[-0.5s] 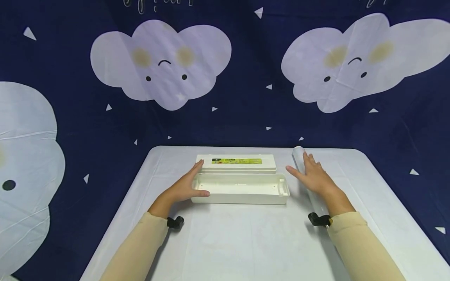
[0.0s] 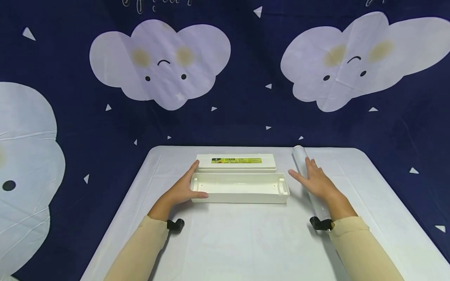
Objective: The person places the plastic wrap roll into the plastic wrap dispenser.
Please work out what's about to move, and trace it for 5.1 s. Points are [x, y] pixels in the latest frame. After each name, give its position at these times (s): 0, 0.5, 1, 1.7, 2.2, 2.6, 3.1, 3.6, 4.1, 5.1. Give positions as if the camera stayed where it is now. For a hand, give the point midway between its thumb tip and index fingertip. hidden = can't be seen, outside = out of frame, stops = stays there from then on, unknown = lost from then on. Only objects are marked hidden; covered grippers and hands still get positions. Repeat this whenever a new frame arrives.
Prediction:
right hand: [301, 164] [303, 169] [305, 174] [308, 179] stops

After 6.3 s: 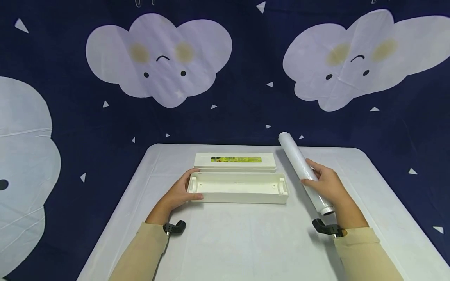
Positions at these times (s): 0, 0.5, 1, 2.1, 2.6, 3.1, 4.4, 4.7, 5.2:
white plastic wrap roll: [305, 173] [301, 168] [295, 165] [281, 166] [277, 166] [270, 167] [260, 174] [258, 176] [255, 179]
right hand: [305, 170] [302, 165] [295, 162] [281, 163] [276, 164] [271, 166] [263, 174] [262, 175] [258, 180]

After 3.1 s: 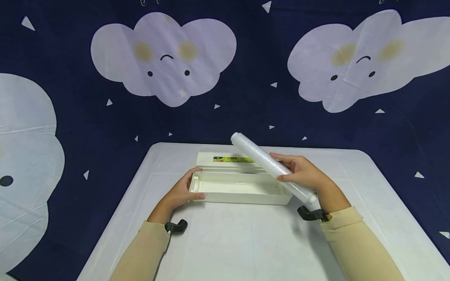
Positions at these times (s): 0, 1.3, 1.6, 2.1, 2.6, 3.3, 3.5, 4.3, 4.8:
white plastic wrap roll: [273, 168] [262, 175] [261, 176] [257, 180] [255, 184] [252, 187] [252, 187] [247, 187] [244, 186]
right hand: [274, 167] [266, 174] [264, 176] [261, 180] [259, 184] [256, 187] [256, 187] [251, 187] [247, 186]

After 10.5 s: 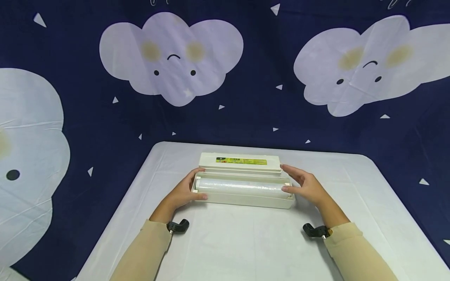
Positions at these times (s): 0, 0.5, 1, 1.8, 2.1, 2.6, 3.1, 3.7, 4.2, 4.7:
left hand: [207, 183] [207, 183] [206, 183] [199, 169] [196, 153] [201, 153] [208, 159] [210, 160] [209, 161] [207, 162]
right hand: [283, 177] [287, 186] stops

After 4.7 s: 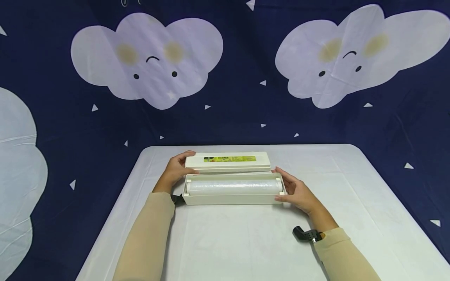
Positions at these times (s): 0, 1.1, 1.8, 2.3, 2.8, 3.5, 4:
left hand: [197, 163] [189, 163] [186, 163] [187, 161] [189, 163] [190, 167] [191, 170]

